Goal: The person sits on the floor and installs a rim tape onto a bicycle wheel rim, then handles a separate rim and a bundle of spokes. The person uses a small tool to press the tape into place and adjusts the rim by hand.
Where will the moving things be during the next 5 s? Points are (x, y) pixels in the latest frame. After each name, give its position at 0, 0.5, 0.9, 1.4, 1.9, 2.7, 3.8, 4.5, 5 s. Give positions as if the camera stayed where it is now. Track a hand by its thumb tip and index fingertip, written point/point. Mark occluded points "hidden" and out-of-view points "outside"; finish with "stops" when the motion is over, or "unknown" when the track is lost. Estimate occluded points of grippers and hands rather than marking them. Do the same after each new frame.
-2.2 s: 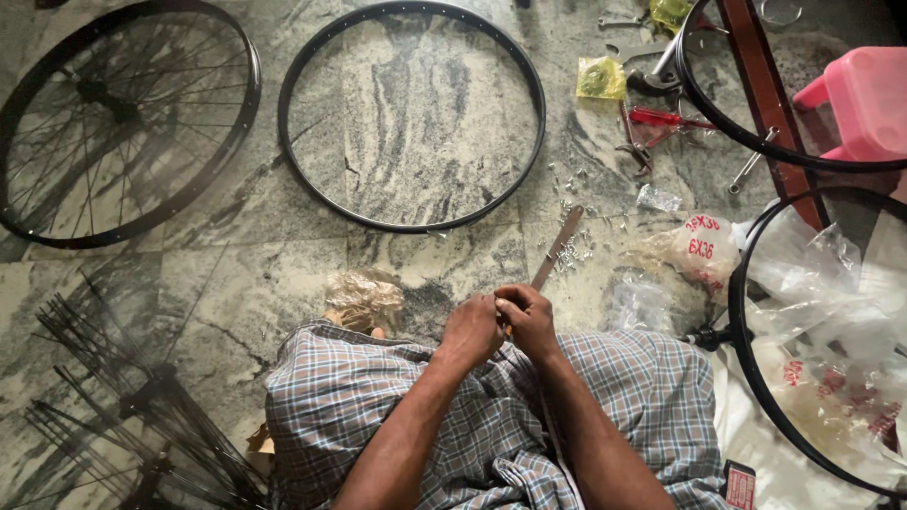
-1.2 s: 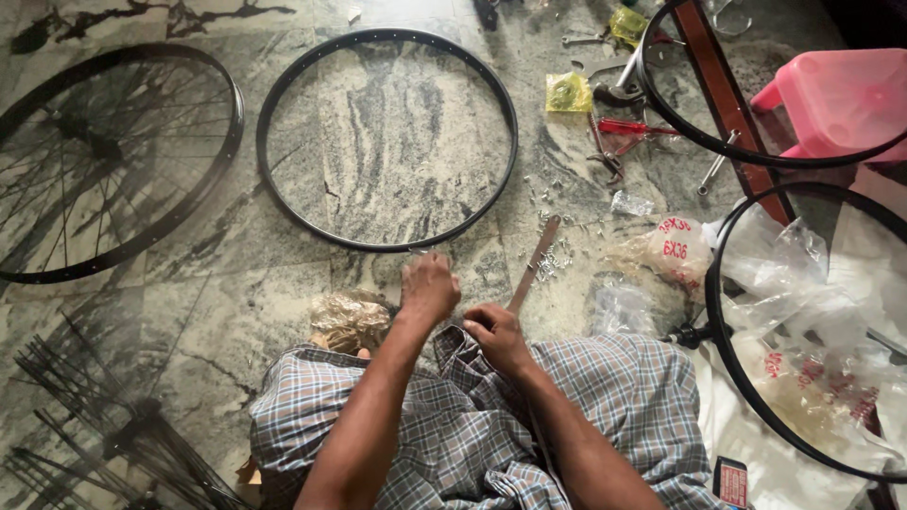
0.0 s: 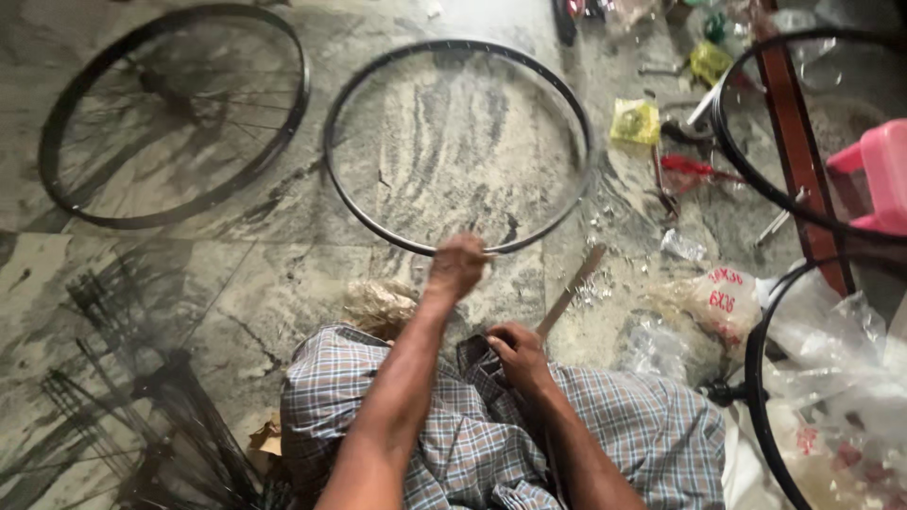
black spokeless bicycle rim: (458, 147) (448, 131) (362, 190) outside outside outside outside hidden hidden
left hand: (489, 249)/(475, 255) (469, 276)/(458, 275) (447, 346)/(425, 324) outside outside (222, 474)/(201, 496) outside (545, 304)/(545, 288) (692, 282)/(685, 278)
right hand: (492, 339)/(491, 334) (470, 335)/(478, 300) (372, 374)/(372, 353) outside (194, 484)/(184, 467) (201, 456)/(185, 426) (209, 448)/(189, 423) (545, 293)/(551, 258) (828, 225)/(812, 227)

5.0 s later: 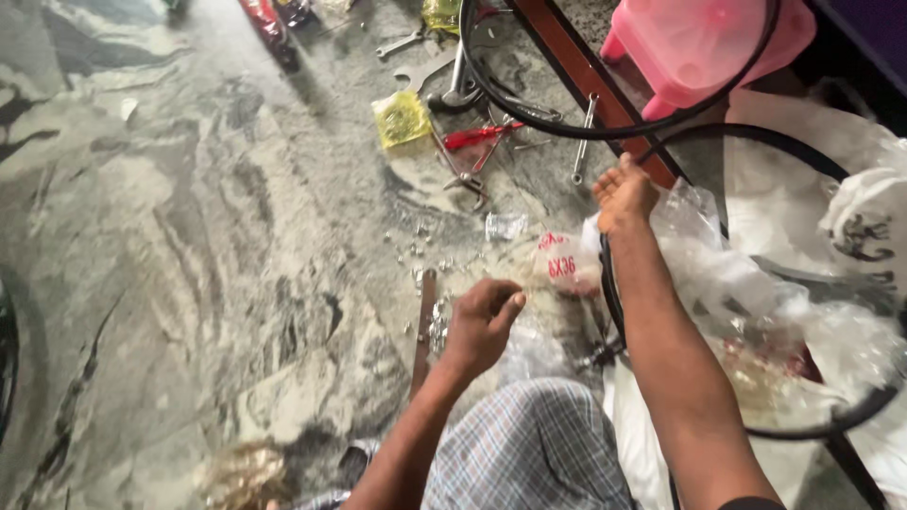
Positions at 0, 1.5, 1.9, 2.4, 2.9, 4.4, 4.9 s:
black spokeless bicycle rim: (621, 35) (274, 269) (205, 344) (174, 385) (201, 380) (136, 374) (262, 321)
left hand: (518, 298)/(514, 294) outside/(281, 455) (246, 509)/(235, 464) (231, 502)/(224, 461) (253, 501)/(245, 453) outside outside
right hand: (626, 155)/(618, 161) (356, 418)/(385, 422) outside/(337, 506) (351, 483)/(355, 462) (384, 504)/(382, 485) (411, 341)/(410, 335) (422, 299)/(424, 286)

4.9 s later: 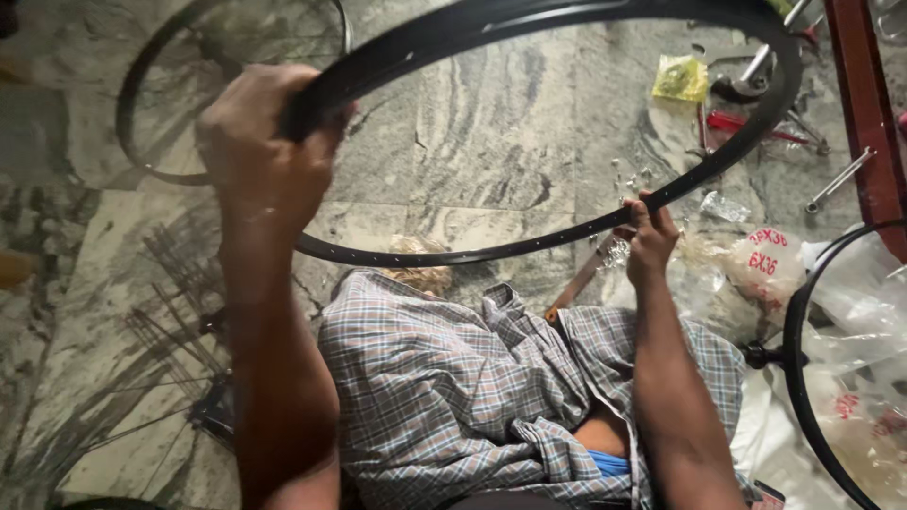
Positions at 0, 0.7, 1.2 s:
left hand: (314, 112)/(308, 108) (287, 92)/(296, 94) (331, 59)/(332, 44)
right hand: (636, 204)/(643, 194) (622, 204)/(631, 196) (605, 214)/(600, 220)

